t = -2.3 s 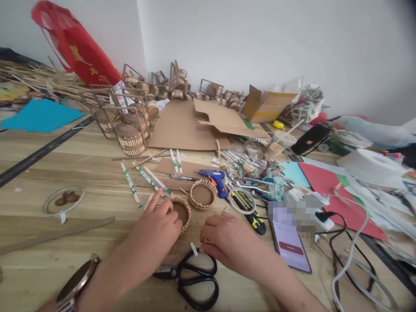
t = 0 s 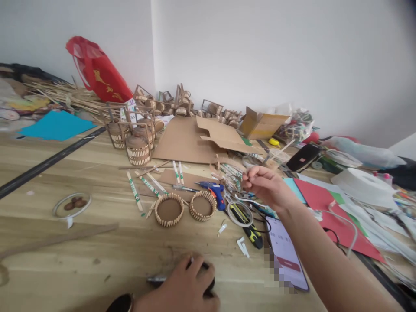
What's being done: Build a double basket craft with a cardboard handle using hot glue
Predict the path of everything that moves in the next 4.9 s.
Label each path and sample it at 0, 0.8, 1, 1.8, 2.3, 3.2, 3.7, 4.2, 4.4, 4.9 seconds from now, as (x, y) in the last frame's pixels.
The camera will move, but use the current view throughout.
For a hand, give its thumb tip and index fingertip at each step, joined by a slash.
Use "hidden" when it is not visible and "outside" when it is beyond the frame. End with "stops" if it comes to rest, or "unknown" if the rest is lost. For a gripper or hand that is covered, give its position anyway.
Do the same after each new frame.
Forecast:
black scissors: (179, 279) (133, 256) stops
narrow cardboard strip: (238, 171) (207, 289) (206, 280) (207, 274) (219, 272) (216, 273) (228, 275) (232, 276) (231, 275) (219, 274)
white double-sided tape roll: (240, 212) (240, 212) (240, 212) (240, 212) (235, 209) (193, 252) (196, 249) (197, 249) (194, 251) (238, 252)
left hand: (213, 304)/(212, 296) (184, 282)/(192, 270) (172, 278)/(180, 281) (172, 291)/(175, 291) (170, 296)/(178, 287) (174, 300)/(174, 302) (171, 287)/(188, 269) (175, 290)/(183, 283) (176, 286)/(179, 290) (167, 302)/(184, 278)
right hand: (249, 177)/(252, 178) (228, 269)/(236, 285) (237, 272)/(236, 285) (235, 272)/(232, 281) (237, 219)/(236, 221) (200, 275)/(185, 257) (192, 274)/(186, 259) (194, 271)/(186, 266) (194, 276)/(184, 277) (230, 254)/(224, 253)

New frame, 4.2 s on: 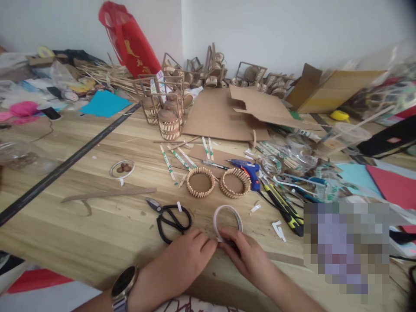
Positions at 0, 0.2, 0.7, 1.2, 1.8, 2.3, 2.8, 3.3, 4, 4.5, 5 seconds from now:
narrow cardboard strip: (266, 256) (266, 254) (251, 250) (252, 252) (256, 252) (254, 251) (255, 251) (253, 250) (255, 251) stops
white double-sided tape roll: (228, 223) (226, 224) (283, 237) (248, 274) (219, 266) (217, 267) (217, 266) (217, 266) (220, 265) (238, 267) (237, 267)
left hand: (206, 251)/(213, 248) (207, 248)/(210, 252) (199, 258)/(214, 244) (199, 268)/(206, 258) (195, 272)/(199, 263) (193, 271)/(197, 264) (193, 272)/(198, 263) (190, 265)/(197, 253) (195, 257)/(199, 250) (197, 256)/(205, 245) (199, 255)/(205, 246)
right hand: (225, 241)/(217, 235) (225, 245)/(215, 243) (271, 236)/(262, 233) (230, 245)/(232, 252) (207, 238)/(206, 247) (208, 238)/(206, 246) (208, 237)/(204, 247) (208, 238)/(205, 246) (210, 237)/(214, 253) (220, 243)/(224, 252) (221, 243)/(223, 253)

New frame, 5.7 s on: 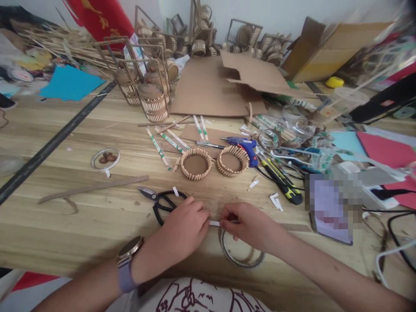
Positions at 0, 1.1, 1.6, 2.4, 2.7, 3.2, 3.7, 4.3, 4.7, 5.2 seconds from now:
narrow cardboard strip: (257, 226) (255, 236) (244, 225) (236, 222) stops
white double-sided tape roll: (242, 245) (249, 258) (257, 255) (245, 246) (241, 247) (239, 249) (239, 250) (242, 251) (254, 254) (262, 249)
left hand: (206, 219)/(206, 226) (217, 231)/(218, 239) (204, 221)/(210, 229) (199, 224)/(199, 229) (199, 232)/(203, 234) (201, 235)/(206, 231) (202, 235)/(209, 228) (207, 242)/(205, 241) (206, 241)/(205, 239) (205, 239)/(205, 239)
right hand: (224, 222)/(225, 229) (256, 267)/(239, 270) (237, 227)/(240, 236) (229, 222)/(233, 230) (224, 221)/(227, 231) (223, 222)/(225, 233) (224, 221)/(224, 233) (225, 220)/(230, 235) (227, 222)/(222, 234) (229, 219)/(236, 231)

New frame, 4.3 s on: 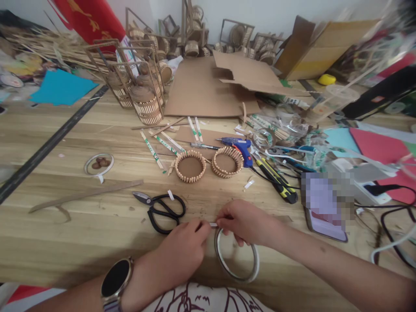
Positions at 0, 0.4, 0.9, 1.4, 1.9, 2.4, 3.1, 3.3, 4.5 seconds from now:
narrow cardboard strip: (231, 224) (231, 223) (231, 223) (231, 223) (231, 223) (231, 223) (224, 225) (224, 226) (221, 227)
white double-sided tape roll: (237, 253) (249, 256) (258, 250) (254, 245) (254, 245) (252, 245) (247, 243) (248, 244) (249, 253)
left hand: (203, 245)/(201, 244) (202, 244)/(201, 242) (201, 242)/(201, 242) (199, 244)/(201, 243) (200, 244)/(201, 243) (206, 238)/(213, 228) (214, 228)/(215, 238) (215, 229)/(215, 238) (218, 229)/(214, 234)
right hand: (220, 222)/(225, 237) (222, 224)/(218, 236) (224, 221)/(232, 232) (228, 220)/(230, 228) (228, 220)/(230, 227) (227, 219)/(230, 225) (230, 225)/(230, 233) (233, 227)/(232, 234) (231, 231)/(230, 239)

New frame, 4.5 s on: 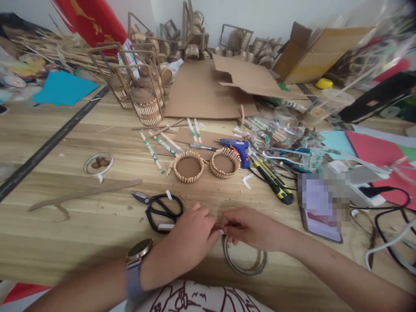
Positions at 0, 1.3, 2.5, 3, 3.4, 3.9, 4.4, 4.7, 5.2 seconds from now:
white double-sided tape roll: (245, 252) (257, 259) (256, 258) (256, 258) (257, 258) (255, 258) (260, 258) (262, 257) (265, 259)
left hand: (215, 229)/(211, 234) (212, 245)/(210, 247) (214, 247)/(214, 243) (215, 244)/(219, 236) (214, 245)/(219, 235) (215, 248)/(213, 243) (215, 251)/(213, 247) stops
right hand: (227, 231)/(227, 238) (233, 237)/(239, 242) (234, 235)/(237, 244) (234, 234)/(239, 244) (234, 231)/(237, 243) (233, 232)/(237, 244) (236, 231)/(245, 243) (240, 232)/(247, 247) (240, 233)/(237, 244)

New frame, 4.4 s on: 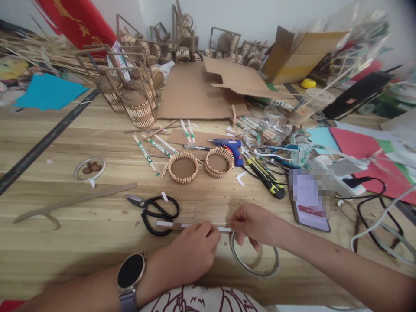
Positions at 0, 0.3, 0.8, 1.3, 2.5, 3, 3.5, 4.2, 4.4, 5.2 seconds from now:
white double-sided tape roll: (255, 252) (257, 251) (260, 253) (263, 254) (263, 257) (265, 259) (264, 256) (260, 244) (263, 242) (264, 244)
right hand: (231, 228)/(241, 239) (235, 229)/(242, 243) (236, 229)/(233, 241) (237, 229)/(237, 239) (239, 228)/(243, 242) (238, 227)/(242, 241) (238, 227)/(237, 237) (240, 230)/(240, 242) (240, 226)/(239, 234) (242, 231)/(240, 238)

